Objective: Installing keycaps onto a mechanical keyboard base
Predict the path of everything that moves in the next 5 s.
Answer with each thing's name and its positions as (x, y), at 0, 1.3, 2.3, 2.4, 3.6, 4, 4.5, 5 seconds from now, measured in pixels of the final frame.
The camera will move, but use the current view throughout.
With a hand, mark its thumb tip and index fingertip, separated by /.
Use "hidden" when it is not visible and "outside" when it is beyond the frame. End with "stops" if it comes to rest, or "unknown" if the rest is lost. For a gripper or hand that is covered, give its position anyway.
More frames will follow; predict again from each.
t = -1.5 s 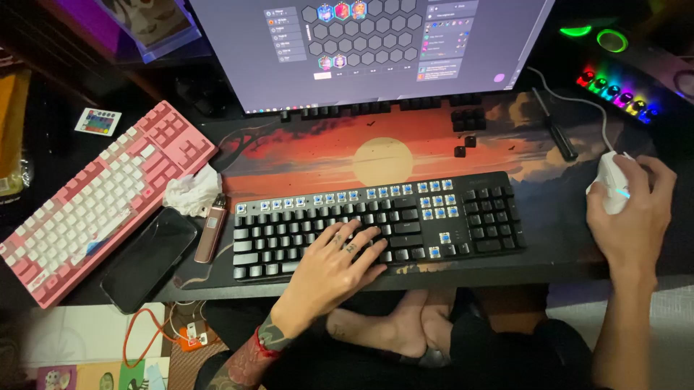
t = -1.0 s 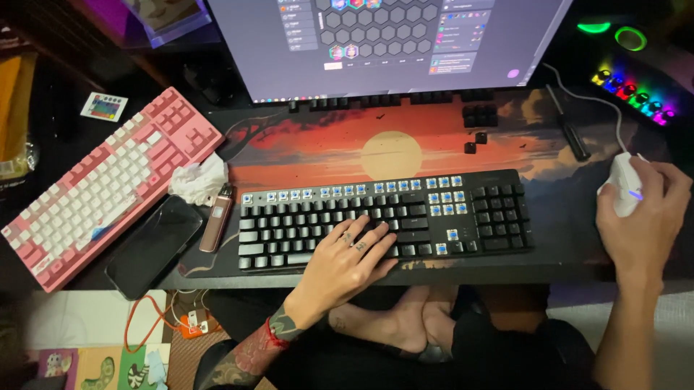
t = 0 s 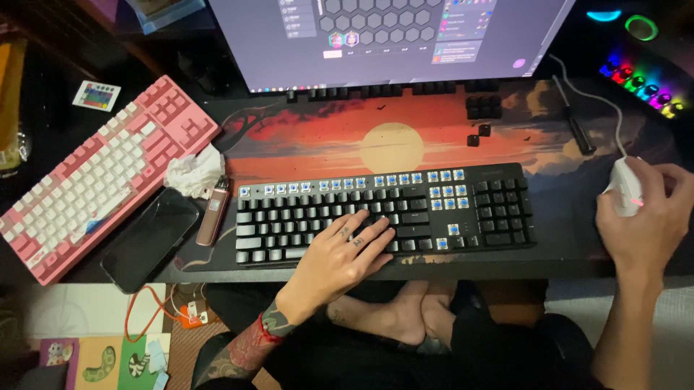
white wired mouse: (627, 186) (624, 181) (624, 188) (641, 196) stops
black keycap: (457, 243) (457, 243) (457, 243) (457, 243) (460, 241) (462, 242) (508, 144) (499, 147)
left hand: (387, 252)/(388, 228) (390, 253)/(388, 228) (390, 252)/(388, 228) (391, 251)/(389, 228) (394, 251)/(397, 228) (401, 245)/(401, 229) (406, 251)/(396, 226) (462, 158)/(462, 132)
right hand: (617, 194)/(632, 162) (615, 187)/(629, 160) (604, 194)/(622, 165) (539, 230)/(533, 209) (468, 249)/(470, 234) (458, 247)/(470, 235) (512, 155)/(516, 139) (502, 158)/(509, 138)

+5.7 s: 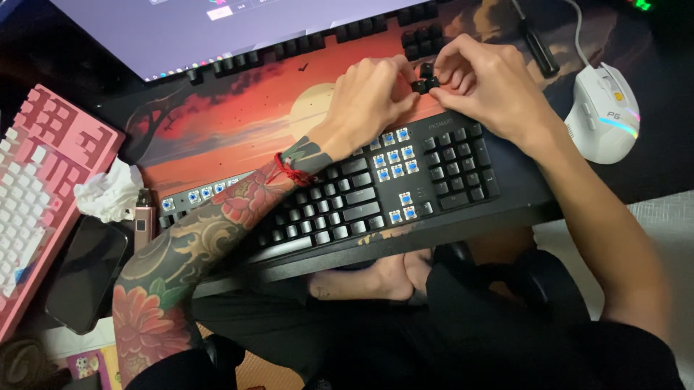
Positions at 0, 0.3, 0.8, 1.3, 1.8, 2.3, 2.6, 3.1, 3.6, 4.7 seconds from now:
white wired mouse: (604, 114) (604, 114) (604, 114) (604, 114) (604, 114) (604, 114) (604, 114) (604, 114) (604, 114) (569, 92)
black keycap: (425, 208) (425, 208) (425, 208) (425, 208) (425, 208) (424, 206) (425, 206) (452, 77) (446, 77) (427, 67)
left hand: (410, 100)/(405, 83) (412, 103)/(406, 80) (412, 100)/(411, 76) (411, 99)/(405, 78) (414, 98)/(407, 79) (413, 95)/(405, 81) (412, 94)/(405, 81) (411, 94)/(406, 80) (414, 94)/(407, 81) (354, 247)/(352, 238)
right hand: (437, 95)/(440, 71) (439, 95)/(436, 68) (438, 95)/(440, 69) (440, 92)/(444, 74) (450, 108)/(455, 97) (431, 218)/(432, 197) (431, 215)/(431, 199) (460, 92)/(446, 67) (453, 90)/(448, 56) (562, 103)/(574, 63)

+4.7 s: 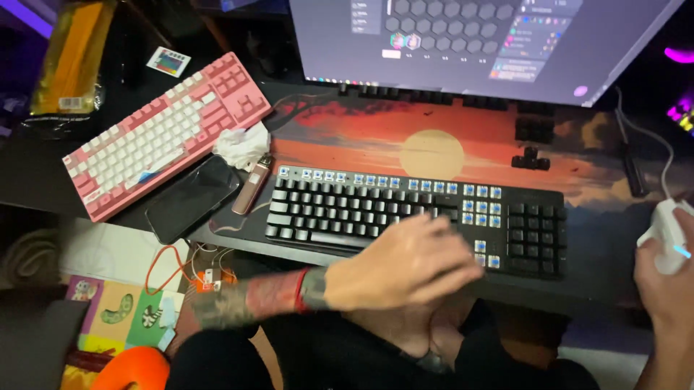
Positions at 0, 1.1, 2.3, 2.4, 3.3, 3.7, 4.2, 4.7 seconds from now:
left hand: (471, 274)/(466, 268) (271, 193)/(280, 189) (277, 188)/(279, 173) (279, 190)/(279, 172) (288, 184)/(285, 178) (299, 180)/(291, 180) (306, 172)/(293, 179) (309, 174)/(294, 179)
right hand: (654, 243)/(677, 213) (654, 235)/(678, 204) (656, 239)/(681, 212) (657, 239)/(683, 211) (664, 240)/(693, 210) (652, 242)/(679, 210) (651, 245)/(676, 211) (653, 246)/(672, 213)

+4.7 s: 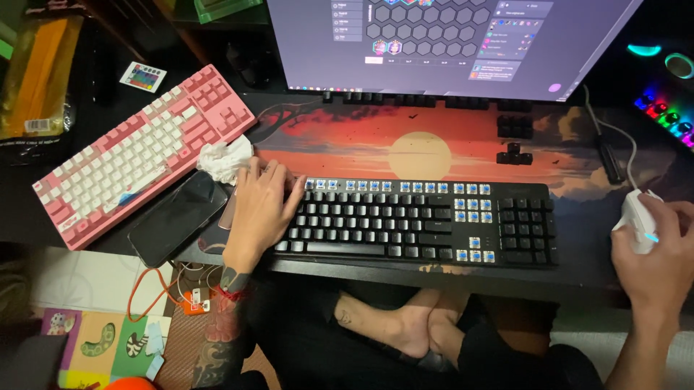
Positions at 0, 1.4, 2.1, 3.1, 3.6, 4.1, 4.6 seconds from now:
left hand: (303, 179)/(288, 185) (302, 181)/(294, 179) (302, 180)/(294, 178) (280, 196)/(286, 191) (286, 201)/(292, 188) (291, 208)/(292, 194) (304, 199)/(304, 188)

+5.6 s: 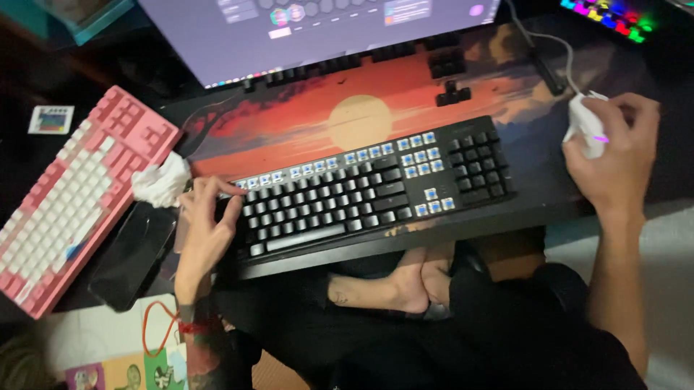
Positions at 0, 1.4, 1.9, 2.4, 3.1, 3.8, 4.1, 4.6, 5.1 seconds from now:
white wired mouse: (587, 125) (573, 151) (573, 151) (573, 151) (573, 136) (571, 136) (566, 139) (566, 139) (584, 131)
black-handled keycap puller: (542, 65) (558, 60) hidden hidden (579, 81) stops
left hand: (243, 201)/(243, 197) (238, 189)/(235, 182) (229, 198)/(220, 191) (296, 260)/(253, 181) (298, 252)/(260, 173) (303, 246)/(262, 171) stops
right hand: (580, 140)/(587, 104) (552, 70)/(567, 47) unknown

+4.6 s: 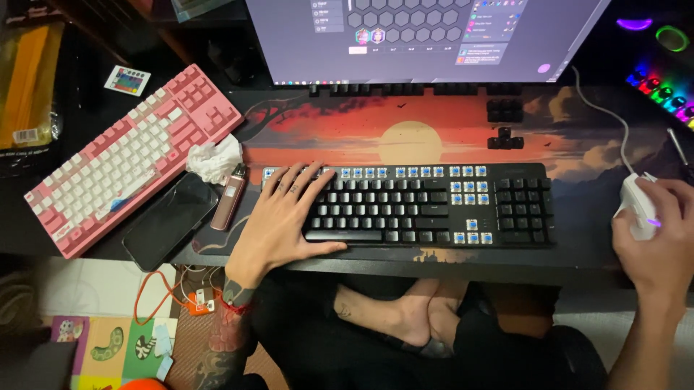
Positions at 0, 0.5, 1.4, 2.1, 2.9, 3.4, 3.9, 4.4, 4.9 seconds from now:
white wired mouse: (639, 206) (658, 202) (628, 199) (630, 199) (630, 198) (637, 196) (637, 197) (637, 198) (647, 197)
right hand: (631, 214)/(644, 184) (644, 208)/(666, 181) (618, 204)/(635, 178) (620, 205)/(637, 177) (620, 204)/(633, 177) (627, 200)/(644, 175) (627, 201)/(644, 174) (629, 202)/(645, 178) (635, 203)/(657, 177)

